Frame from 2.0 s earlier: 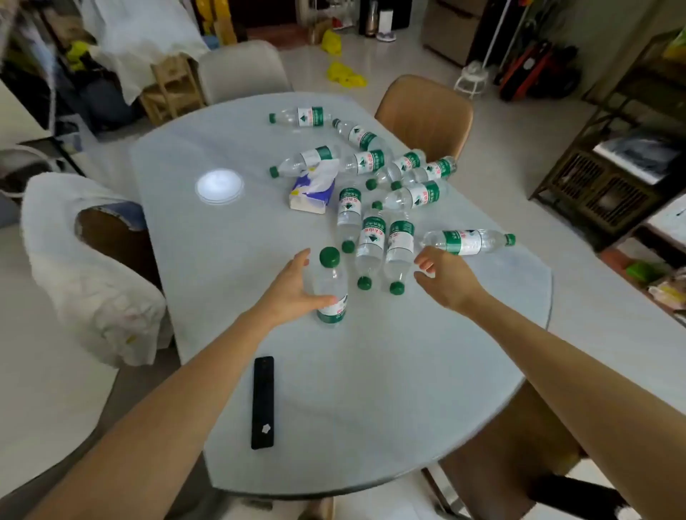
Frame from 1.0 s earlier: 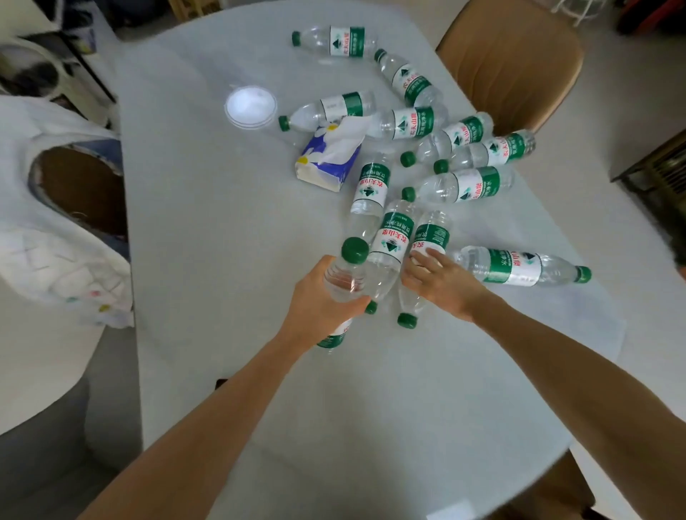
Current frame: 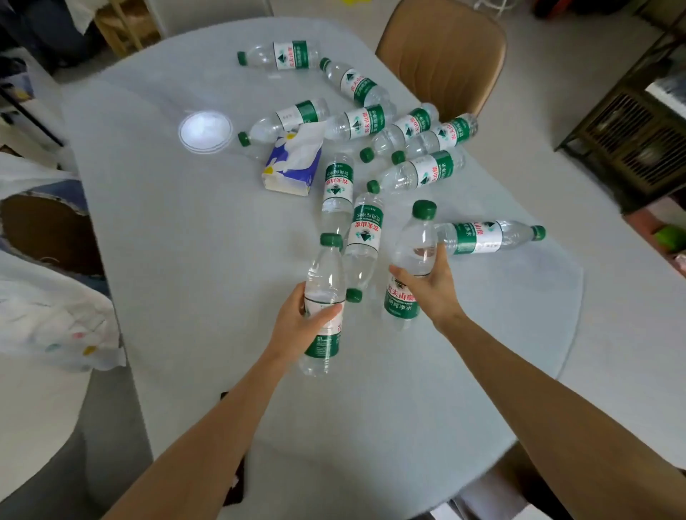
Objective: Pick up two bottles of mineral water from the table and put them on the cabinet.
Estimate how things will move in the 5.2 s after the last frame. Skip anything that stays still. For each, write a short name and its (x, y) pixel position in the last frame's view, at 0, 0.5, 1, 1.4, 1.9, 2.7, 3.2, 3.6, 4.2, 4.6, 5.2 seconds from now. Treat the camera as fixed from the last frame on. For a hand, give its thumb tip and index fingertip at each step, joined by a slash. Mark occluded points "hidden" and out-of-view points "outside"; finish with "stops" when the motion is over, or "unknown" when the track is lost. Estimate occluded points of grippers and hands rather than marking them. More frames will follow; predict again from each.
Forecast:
green-capped water bottle: (324, 306) (461, 380) outside hidden hidden hidden hidden hidden hidden hidden outside
green-capped water bottle: (411, 265) (553, 438) hidden hidden hidden hidden hidden hidden hidden hidden hidden
left hand: (339, 309)/(328, 292) (482, 357)/(482, 362) outside unknown
right hand: (391, 269)/(413, 246) (564, 397)/(548, 385) unknown

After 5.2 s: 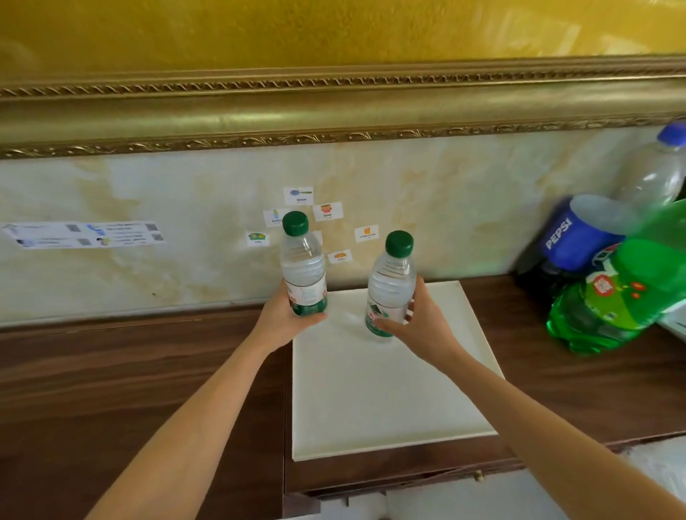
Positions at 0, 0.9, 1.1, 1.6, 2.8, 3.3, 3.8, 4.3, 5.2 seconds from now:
green-capped water bottle: (304, 270) (299, 270) (299, 270) (299, 268) (297, 317) hidden hidden hidden hidden
green-capped water bottle: (389, 287) (343, 265) (340, 265) (340, 264) (343, 312) hidden hidden hidden hidden
left hand: (327, 317)/(310, 282) (324, 321)/(313, 285) (324, 321)/(314, 284) (320, 323)/(315, 290) outside unknown
right hand: (371, 319)/(393, 281) (332, 308)/(348, 268) (331, 309)/(346, 269) (334, 314)/(345, 277) outside unknown

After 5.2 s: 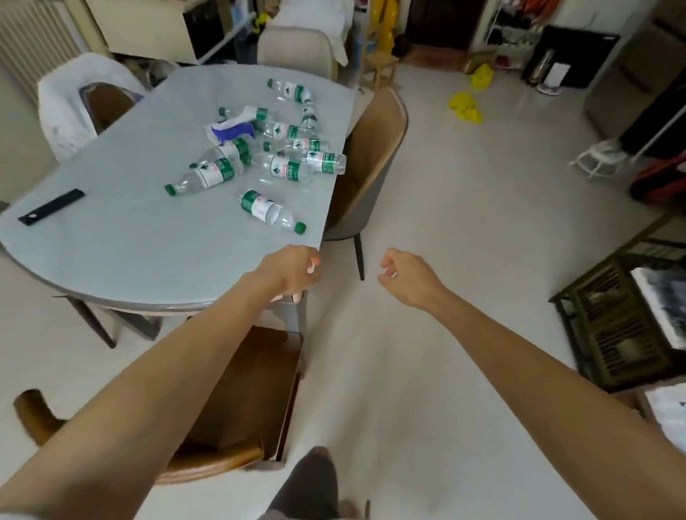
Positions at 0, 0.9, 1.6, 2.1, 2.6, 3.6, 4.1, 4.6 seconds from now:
green-capped water bottle: (269, 211) (271, 208) (270, 221) (269, 221) (284, 205) outside hidden hidden
green-capped water bottle: (279, 166) (279, 166) (278, 166) (279, 175) (282, 166) outside hidden hidden
left hand: (316, 274)/(315, 265) (267, 217)/(277, 201) (275, 206)/(256, 225) (278, 212)/(259, 226) (279, 193)/(281, 200) outside unknown
right hand: (382, 273)/(385, 269) (298, 156)/(293, 150) (282, 170)/(278, 157) (279, 180)/(282, 172) (282, 167)/(279, 169) outside unknown

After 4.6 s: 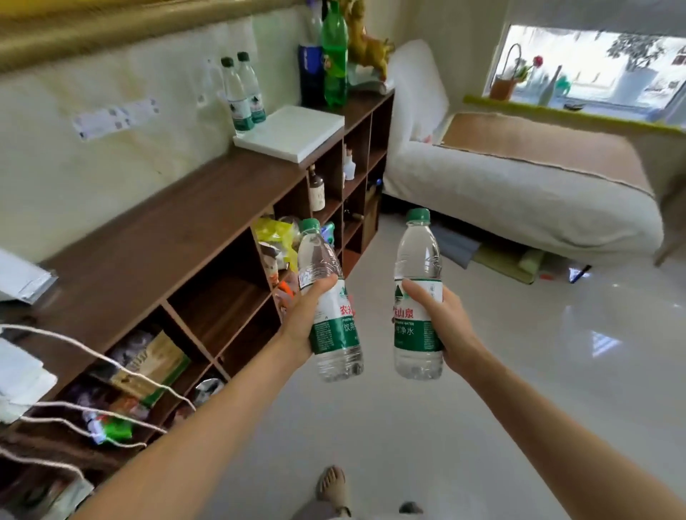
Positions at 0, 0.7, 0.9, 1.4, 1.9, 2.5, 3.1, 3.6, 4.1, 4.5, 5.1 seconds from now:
green-capped water bottle: (329, 302) (337, 149) (311, 135) (258, 122) (251, 129) (245, 134) (239, 133) stops
green-capped water bottle: (418, 296) (394, 139) (367, 125) (298, 110) (264, 127) (265, 132) (264, 137) (249, 142) (247, 147) stops
left hand: (342, 281)/(344, 287) (353, 113)/(347, 125) (329, 100)/(322, 109) (282, 90)/(262, 95) (273, 104)/(255, 91) (278, 121)/(256, 110) (272, 124)/(250, 118) (272, 127)/(251, 118) (271, 127)/(248, 121) (272, 122)/(244, 113) (271, 126)/(241, 113)
right hand: (401, 285)/(403, 288) (386, 113)/(389, 115) (361, 97)/(364, 101) (297, 85)/(299, 79) (280, 100)/(274, 91) (291, 116)/(285, 104) (289, 121)/(280, 110) (279, 123)/(273, 115) (280, 125)/(270, 117) (278, 121)/(267, 114) (277, 121)/(267, 112)

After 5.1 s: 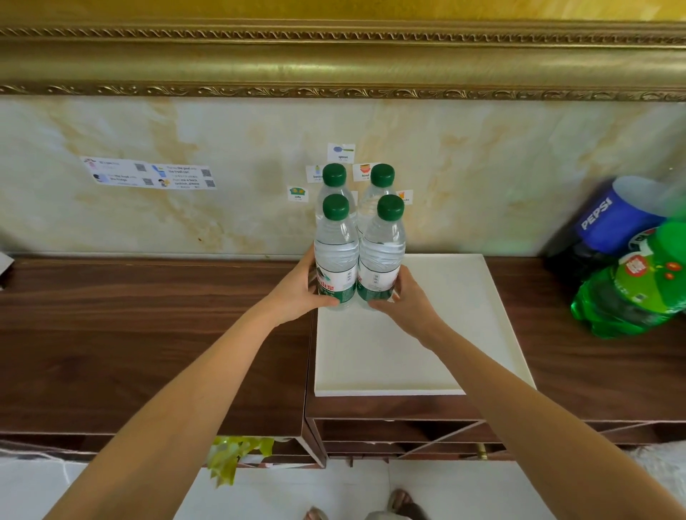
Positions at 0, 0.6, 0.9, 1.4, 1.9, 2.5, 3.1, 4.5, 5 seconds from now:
green-capped water bottle: (381, 251) (380, 252) (376, 266) stops
left hand: (341, 304)/(330, 245) (336, 286)/(323, 256) (299, 321)/(299, 311) outside unknown
right hand: (367, 301)/(382, 268) (370, 288)/(392, 260) (372, 326)/(370, 316) outside outside unknown

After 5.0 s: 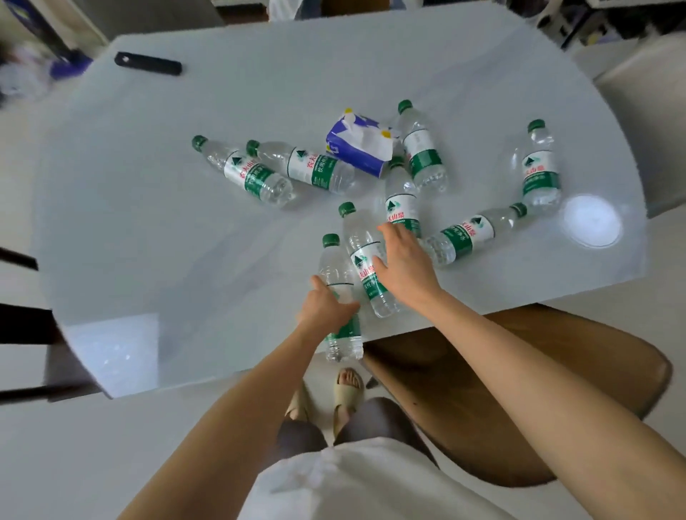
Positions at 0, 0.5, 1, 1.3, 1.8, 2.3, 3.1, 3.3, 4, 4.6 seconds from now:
green-capped water bottle: (340, 297) (259, 289) (223, 291) (128, 348) outside outside hidden hidden hidden hidden
green-capped water bottle: (368, 261) (348, 264) (326, 270) (236, 283) outside outside hidden hidden hidden hidden
left hand: (355, 303)/(322, 287) (271, 308)/(239, 291) (244, 287)/(239, 286) (129, 323)/(161, 326) outside unknown
right hand: (375, 255)/(380, 231) (333, 277)/(347, 232) (301, 267)/(305, 261) (204, 271)/(210, 278) outside outside unknown

